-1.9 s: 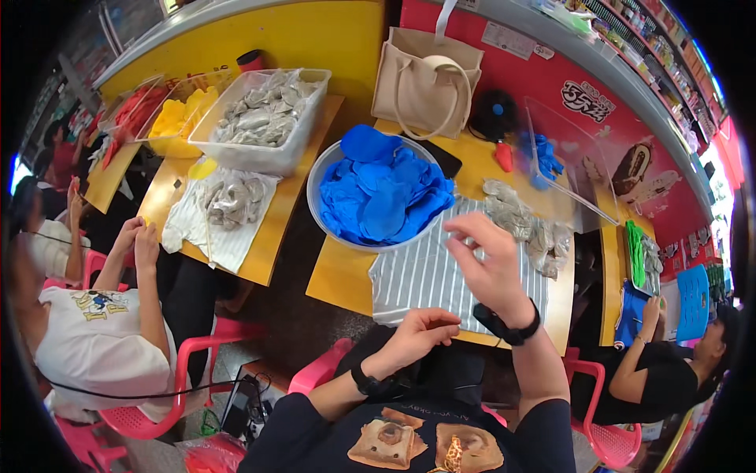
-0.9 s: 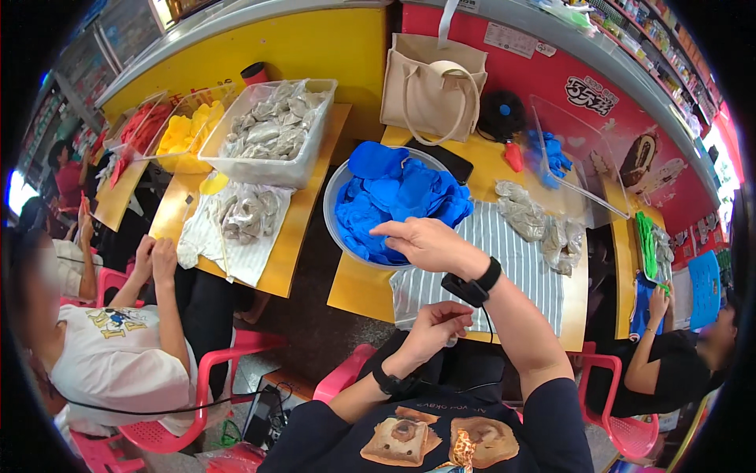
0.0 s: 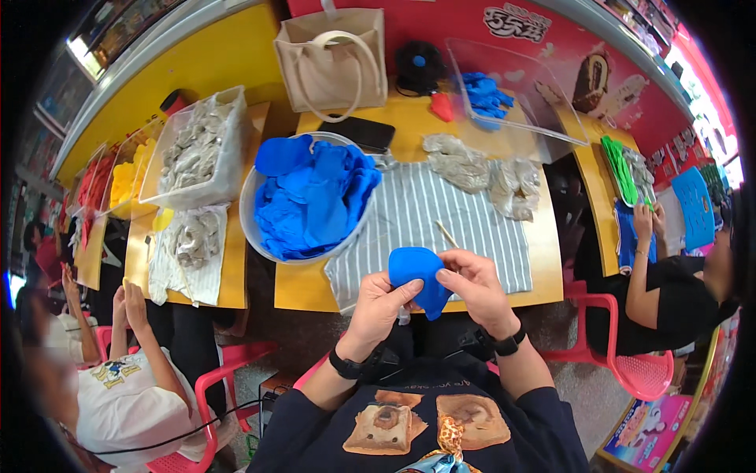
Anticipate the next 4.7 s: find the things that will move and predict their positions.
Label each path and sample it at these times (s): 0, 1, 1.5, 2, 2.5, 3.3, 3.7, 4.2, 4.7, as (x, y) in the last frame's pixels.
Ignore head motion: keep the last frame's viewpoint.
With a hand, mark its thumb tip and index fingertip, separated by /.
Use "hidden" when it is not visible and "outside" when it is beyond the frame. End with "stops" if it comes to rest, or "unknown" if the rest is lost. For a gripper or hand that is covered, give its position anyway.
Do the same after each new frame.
blue fabric piece: (418, 277) (448, 266) (444, 264) (442, 276) (446, 265) (436, 270) (438, 275) (447, 296) (449, 292)
left hand: (416, 280)/(423, 279) (440, 289)/(432, 281) (436, 280)/(433, 277) (430, 295)/(422, 295) (425, 278)/(430, 265) (425, 278)/(425, 264) (427, 284)/(435, 269) (438, 300)/(448, 303) (444, 303)/(448, 291)
right hand: (439, 272)/(434, 263) (442, 284)/(446, 283) (442, 285)/(441, 284) (439, 291)/(436, 292) (440, 284)/(442, 287) (433, 295)/(433, 291) (438, 294)/(441, 294) (448, 286)/(449, 285) (449, 290)/(454, 288)

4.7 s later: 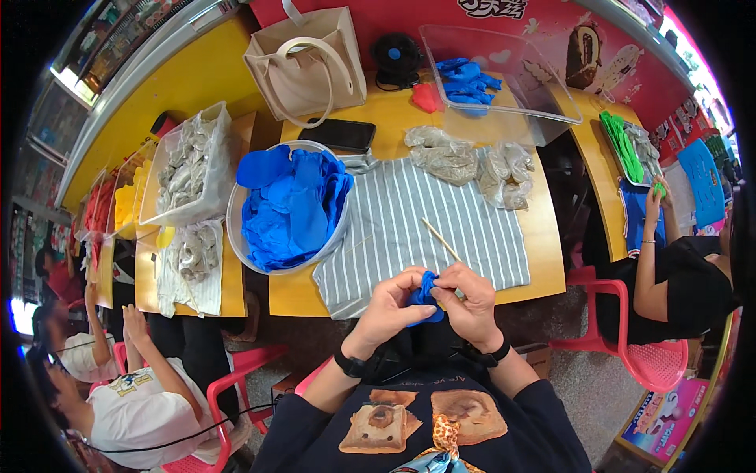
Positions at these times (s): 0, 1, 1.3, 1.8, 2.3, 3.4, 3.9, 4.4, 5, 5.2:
blue fabric piece: (426, 294) (411, 262) (411, 265) (413, 261) (420, 264) (416, 293) (417, 285) (418, 288) (431, 296) (429, 295)
left hand: (429, 303)/(433, 290) (416, 268)/(397, 241) (418, 271)/(406, 245) (414, 270)/(415, 253) (413, 276)/(414, 269) (417, 302)/(422, 297) (409, 287)/(424, 282) (411, 291)/(411, 279) (412, 297)/(419, 294) (413, 289)/(422, 274)

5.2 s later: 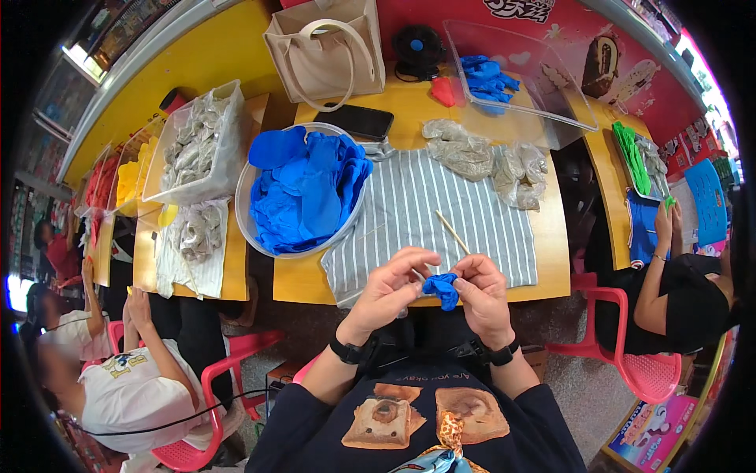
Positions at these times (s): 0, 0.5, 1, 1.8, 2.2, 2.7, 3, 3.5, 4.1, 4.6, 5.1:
blue fabric piece: (442, 289) (440, 294) (433, 293) (434, 286) (430, 284) (435, 284) (428, 284) (425, 289) (415, 290) (417, 264) (414, 262)
thin wooden stick: (461, 242) (461, 242) (461, 242) (461, 242) (461, 242) (461, 242) (461, 242) (461, 242) (461, 242) (457, 245) (439, 291)
left hand: (427, 282)/(437, 267) (429, 286)/(434, 279) (430, 284)/(432, 268) (430, 292)/(433, 277) (426, 280)/(427, 275) (426, 280)/(430, 273) (425, 279)/(428, 271) (415, 287)/(424, 284) (418, 293)/(429, 277) (416, 275)/(428, 252) (413, 270)/(420, 244)
right hand: (455, 281)/(457, 270) (452, 286)/(449, 281) (439, 291)/(438, 288) (444, 285)/(447, 284) (441, 291)/(444, 292) (444, 293)/(446, 293) (441, 289)/(443, 289) (465, 275)/(461, 272) (435, 302)/(426, 292) (470, 257)/(472, 250) (460, 303)/(453, 295)

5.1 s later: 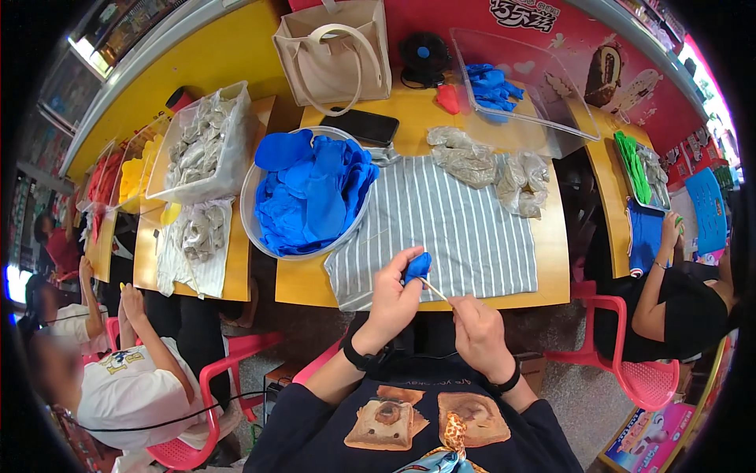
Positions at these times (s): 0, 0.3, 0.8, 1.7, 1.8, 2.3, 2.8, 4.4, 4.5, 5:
blue fabric piece: (417, 267) (432, 268) (444, 290) (431, 280) (438, 289) (445, 289) (444, 294) (434, 279) (436, 278) (433, 290)
left hand: (416, 275)/(423, 249) (434, 287)/(428, 254) (446, 298)/(445, 300) (424, 273)/(427, 274) (433, 278)/(436, 280) (442, 292)/(445, 288) (434, 280)/(432, 281) (447, 276)/(447, 276) (444, 274)/(445, 272) (432, 273)/(434, 265)
right hand: (461, 308)/(454, 301) (451, 298)/(445, 292) (455, 304)/(449, 301) (456, 301)/(451, 298) (455, 301)/(449, 299) (456, 302)/(449, 298) (451, 306)/(445, 303) (449, 297)/(444, 293) (450, 298)/(445, 294) (446, 305)/(442, 304)

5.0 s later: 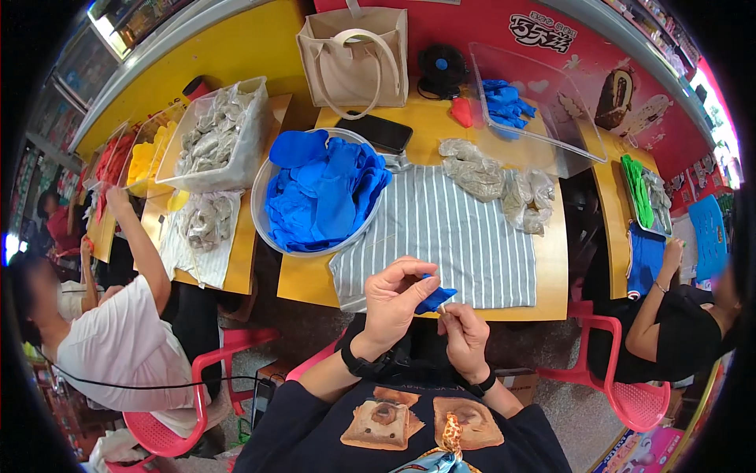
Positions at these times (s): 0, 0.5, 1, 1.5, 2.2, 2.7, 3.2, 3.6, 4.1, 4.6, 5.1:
blue fabric piece: (435, 297) (442, 293) (439, 297) (438, 289) (440, 292) (424, 296) (429, 286) (433, 291) (419, 281) (436, 291) (431, 290)
thin wooden stick: (443, 311) (447, 312) hidden hidden hidden (441, 313) (445, 302) (438, 307) (444, 296) (428, 288) (483, 284)
left hand: (435, 280)/(437, 272) (438, 285)/(442, 281) (441, 291)/(436, 293) (426, 280)/(426, 276) (439, 282)/(436, 287) (438, 271)/(436, 279) (417, 269)/(429, 261) (431, 290)/(430, 293) (421, 278)/(417, 284) (425, 299)/(430, 294) (428, 296)/(428, 292)
right hand: (446, 313)/(442, 312) (449, 315)/(444, 315) (447, 314)/(443, 313) (449, 306)/(442, 305) (447, 308)/(441, 305) (456, 316)/(451, 317) (450, 307)/(443, 309) (442, 311)/(436, 311) (453, 306)/(450, 308) (445, 297)/(444, 289) (455, 294)/(458, 287)

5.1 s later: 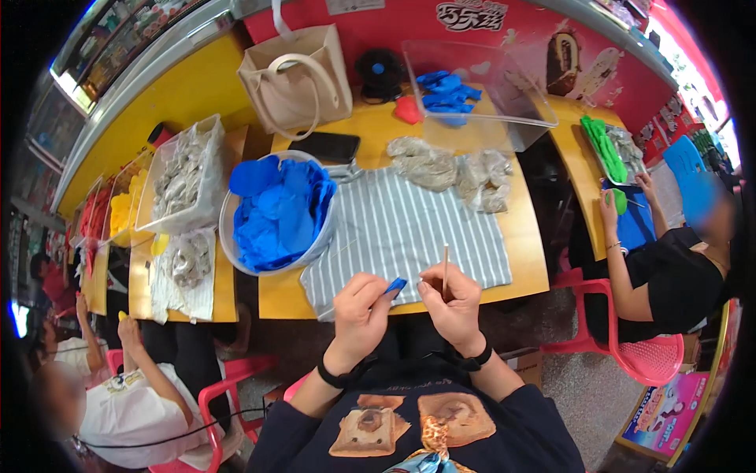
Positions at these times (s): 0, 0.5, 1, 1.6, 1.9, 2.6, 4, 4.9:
blue fabric piece: (395, 287) (393, 291) (394, 297) (386, 302) (388, 306) (398, 304) (386, 293) (393, 299)
thin wooden stick: (445, 272) (408, 285) (431, 259) (406, 266) (400, 267) (455, 259) (424, 296) (425, 305)
left hand: (392, 293)/(391, 290) (393, 293)/(396, 289) (391, 292)/(393, 289) (381, 288)/(383, 289) (383, 288)/(386, 288) (388, 282)/(394, 280) (378, 273)/(385, 275) (392, 282)/(398, 285)
right hand: (420, 287)/(421, 279) (408, 294)/(404, 285) (413, 289)/(409, 283) (399, 293)/(400, 299) (389, 296)/(388, 281) (419, 283)/(418, 275) (440, 309)/(430, 305) (436, 313)/(429, 312)

